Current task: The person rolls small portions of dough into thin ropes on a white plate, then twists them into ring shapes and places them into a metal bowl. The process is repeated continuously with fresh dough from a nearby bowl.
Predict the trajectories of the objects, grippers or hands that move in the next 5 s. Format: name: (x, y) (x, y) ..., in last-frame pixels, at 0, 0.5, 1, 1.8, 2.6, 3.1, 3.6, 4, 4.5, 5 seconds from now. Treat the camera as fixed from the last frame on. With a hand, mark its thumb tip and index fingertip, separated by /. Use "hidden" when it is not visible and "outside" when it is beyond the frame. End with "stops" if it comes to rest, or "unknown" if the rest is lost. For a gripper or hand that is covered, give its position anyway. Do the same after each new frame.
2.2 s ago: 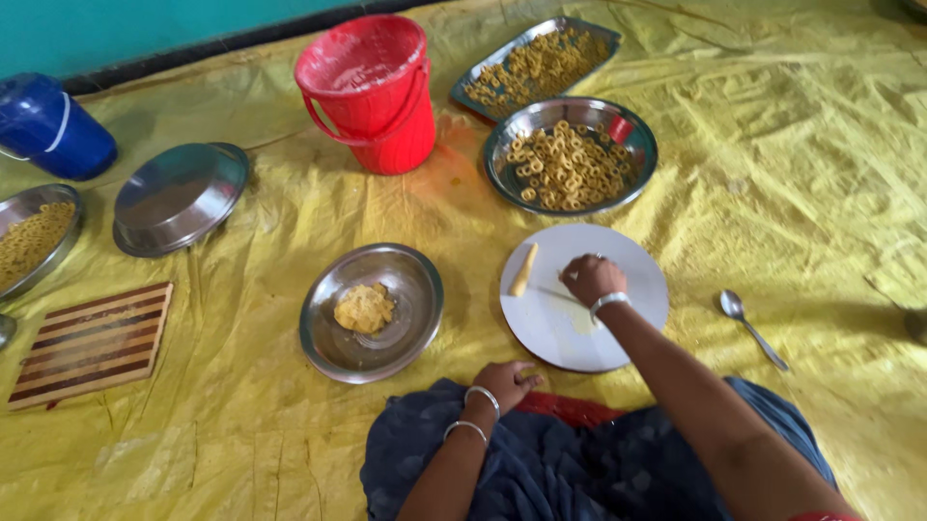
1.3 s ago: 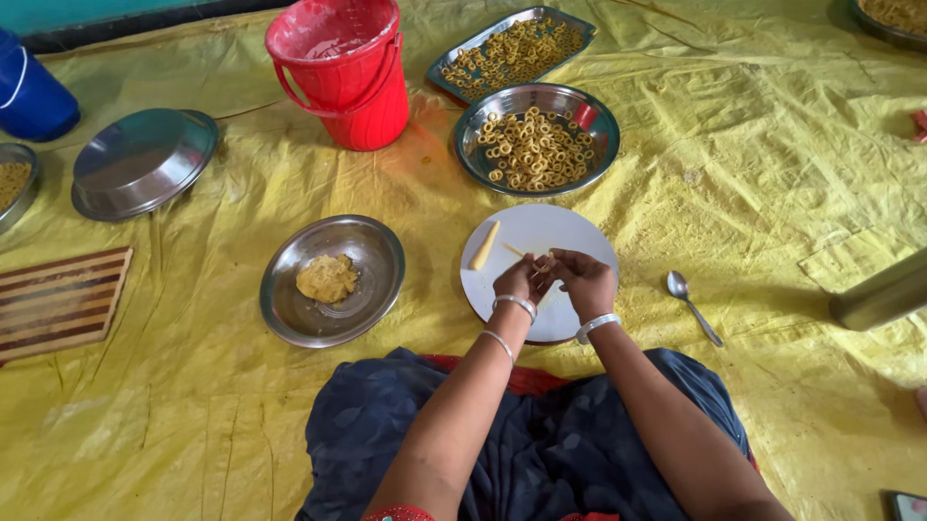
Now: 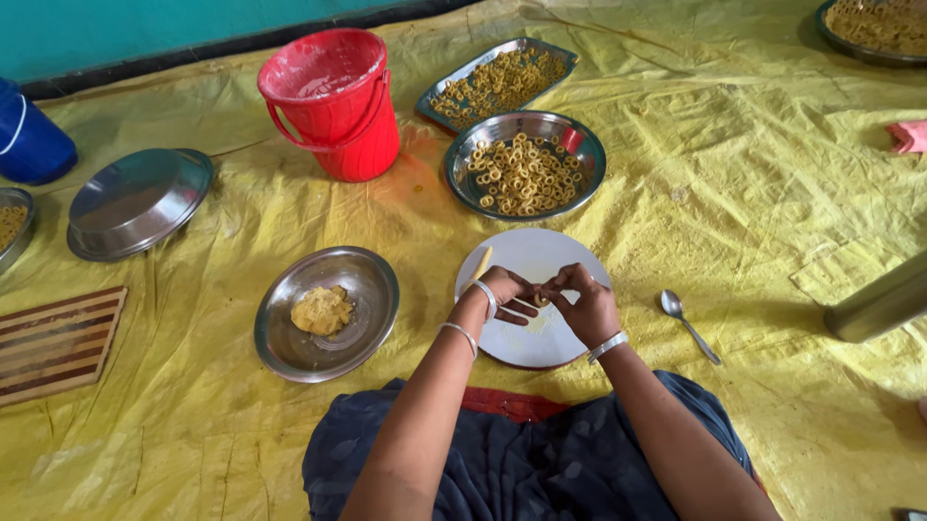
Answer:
thin dough rope: (547, 294) (544, 298) (564, 316) (563, 310) (538, 285) (539, 291) (534, 299) (533, 321) (534, 308) (524, 333)
small dough ring: (540, 301) (536, 310) (524, 327) hidden hidden hidden hidden hidden hidden hidden
left hand: (539, 286)/(538, 293) (536, 298)/(537, 307) (525, 323)/(525, 327) (501, 180)/(503, 172) (532, 279)/(535, 280) (532, 278)/(535, 289) (537, 293)/(527, 279) (536, 311)/(520, 285) (530, 300)/(527, 287) (527, 317)/(527, 311)
right hand: (546, 291)/(560, 281) (544, 295)/(533, 285) (557, 299)/(554, 294) (565, 302)/(560, 294) (552, 291)/(550, 283) (545, 293)/(553, 279) (543, 295)/(546, 285) (543, 311)/(540, 308) (588, 286)/(579, 278) (583, 290)/(577, 281)

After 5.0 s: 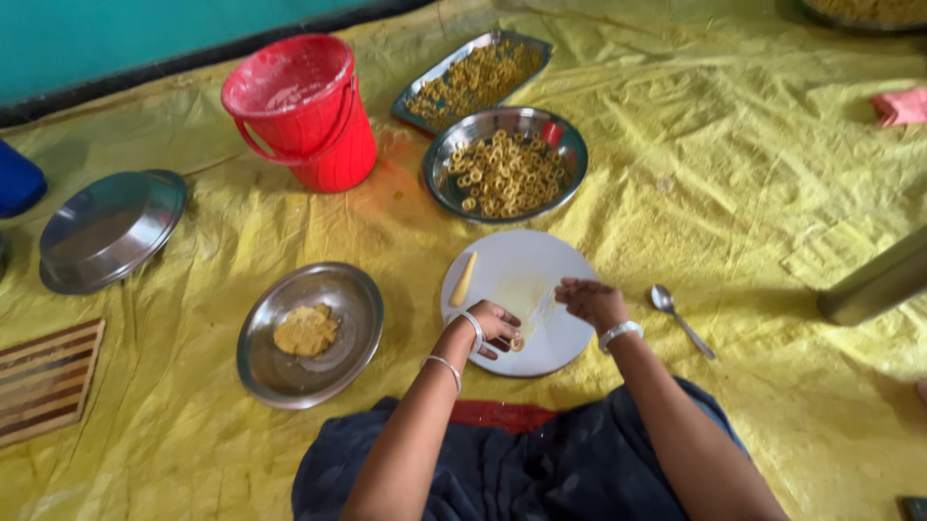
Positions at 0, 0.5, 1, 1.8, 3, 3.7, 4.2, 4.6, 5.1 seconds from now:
thick tapered dough piece: (462, 282) (462, 282) (473, 264) (490, 292) (470, 303) (496, 270) (471, 302) (476, 305) (493, 268)
left hand: (518, 327)/(518, 320) (476, 203)/(477, 197) (469, 289)/(466, 269) (474, 313)/(466, 274) (471, 318)/(464, 305) (481, 333)/(452, 269) (472, 309)/(444, 269) (469, 302)/(437, 264) (473, 297)/(442, 258)
right hand: (574, 295)/(567, 285) (574, 289)/(567, 284) (564, 294)/(561, 291) (633, 260)/(628, 253) (498, 326)/(488, 293) (494, 275)/(521, 237) (488, 347)/(483, 297) (478, 351)/(502, 299) (490, 274)/(525, 235)

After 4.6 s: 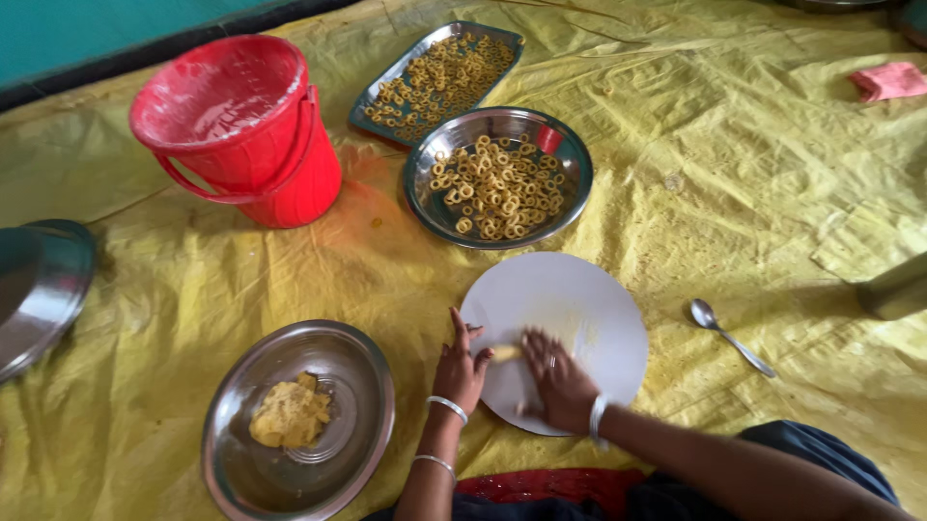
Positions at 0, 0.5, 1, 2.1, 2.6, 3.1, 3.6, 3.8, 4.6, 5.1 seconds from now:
thick tapered dough piece: (505, 353) (517, 307) (527, 288) (498, 341) stops
left hand: (497, 351)/(449, 309) (504, 346)/(458, 303) (507, 350)/(465, 307) (506, 354)/(497, 343) (519, 361)/(496, 324) (515, 376)/(505, 329) (506, 371)/(508, 333) (507, 371)/(506, 332) stops
right hand: (515, 407)/(530, 339) (511, 310)/(546, 261) (529, 304)/(546, 254) (529, 358)/(539, 299) (544, 269)/(583, 230) (548, 347)/(563, 295) (559, 344)/(557, 291) (555, 416)/(548, 349) (570, 297)/(580, 252) (566, 326)/(546, 292)

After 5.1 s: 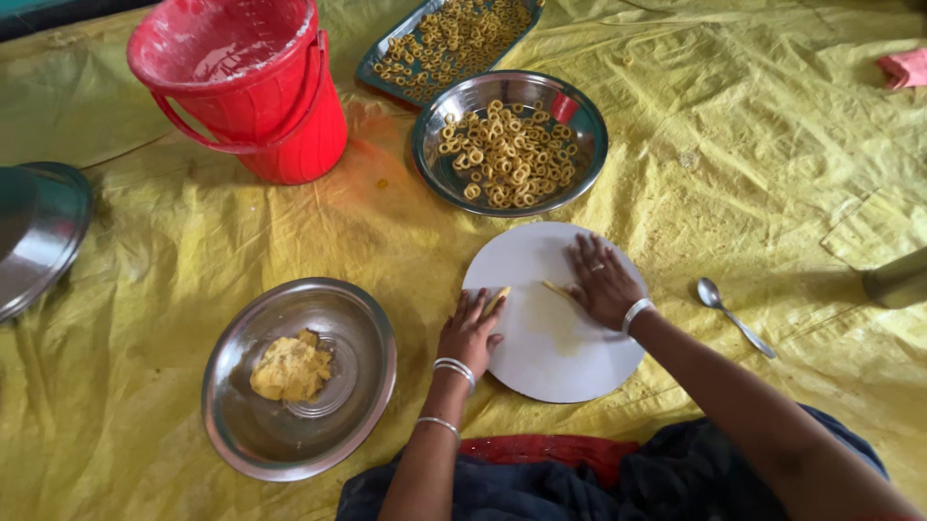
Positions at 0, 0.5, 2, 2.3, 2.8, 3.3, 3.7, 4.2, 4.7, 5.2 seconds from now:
thin dough rope: (558, 289) (560, 298) (589, 272) (541, 308) (564, 277) hidden hidden hidden hidden hidden
left hand: (502, 339)/(504, 298) (507, 340)/(510, 300) (509, 341)/(511, 299) (509, 340)/(510, 299) (509, 341)/(510, 298) (507, 340)/(497, 293) (511, 332)/(493, 285) (510, 336)/(477, 278) stops
right hand: (567, 300)/(550, 266) (567, 320)/(571, 270) (575, 298)/(588, 246) (553, 360)/(552, 309) (556, 274)/(587, 235) (548, 313)/(567, 265) (533, 358)/(542, 301) (546, 343)/(545, 282) (551, 353)/(546, 292) (554, 332)/(557, 275)

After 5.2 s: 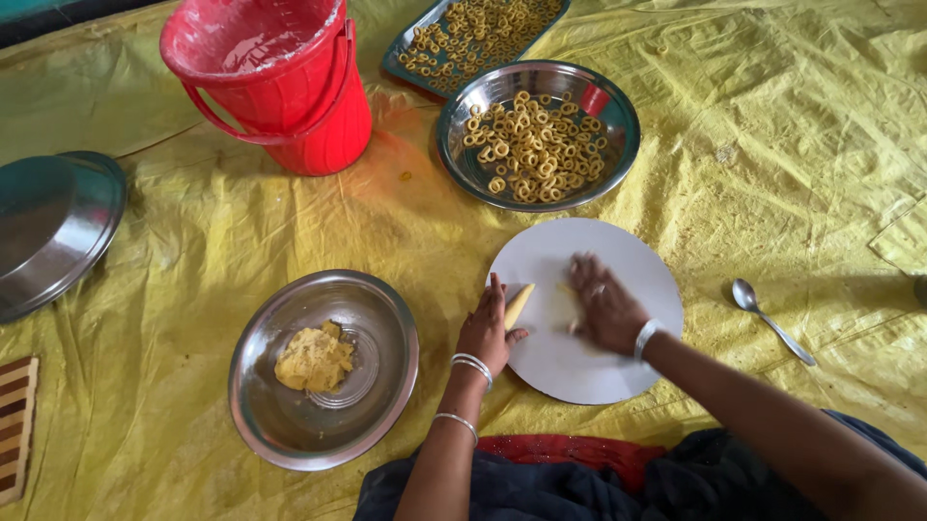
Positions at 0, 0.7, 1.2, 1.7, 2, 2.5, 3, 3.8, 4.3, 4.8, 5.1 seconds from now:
thin dough rope: hidden hidden (613, 277) (608, 317) (577, 264) (566, 266) (572, 312) hidden hidden (570, 267) (567, 266)
left hand: (526, 333)/(491, 271) (526, 312)/(489, 269) stops
right hand: (569, 328)/(573, 269) (574, 256)/(605, 208) (585, 226)/(615, 190) (542, 354)/(548, 295) (563, 292)/(572, 237) (555, 293)/(572, 240) (583, 332)/(591, 272) (557, 351)/(554, 291) (550, 363)/(546, 301) (565, 317)/(570, 260) (557, 323)/(563, 259)

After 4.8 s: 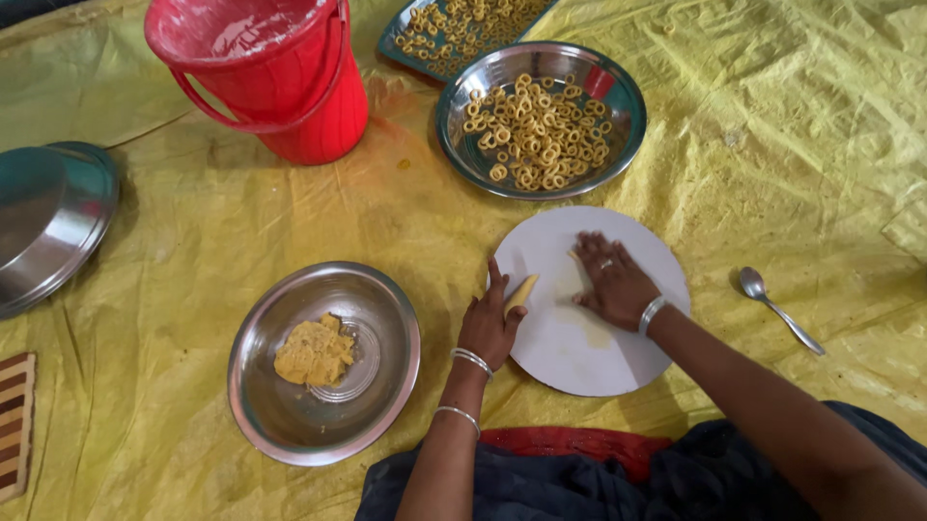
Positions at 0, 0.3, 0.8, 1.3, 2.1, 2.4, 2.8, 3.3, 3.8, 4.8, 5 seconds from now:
thin dough rope: (575, 259) (572, 258) (568, 256) (570, 251) (573, 245) (578, 249) (576, 243) (575, 235) (593, 242) (604, 310) (613, 314)
left hand: (531, 308)/(489, 262) (530, 308)/(489, 260) (530, 308)/(487, 260) (529, 309)/(487, 260) (527, 308)/(483, 256) (526, 309)/(483, 259) (520, 309)/(479, 257) (526, 303)/(482, 256) (507, 315)/(494, 278) (589, 302)/(591, 302) (605, 301)/(604, 302)
right hand: (569, 310)/(575, 252) (562, 316)/(568, 250) (557, 311)/(565, 248) (550, 322)/(558, 257) (570, 273)/(583, 223) (578, 266)/(590, 219) (552, 313)/(556, 259) (573, 246)/(580, 232) (624, 238)/(627, 226) (630, 318)/(627, 312) (629, 323)/(632, 312)

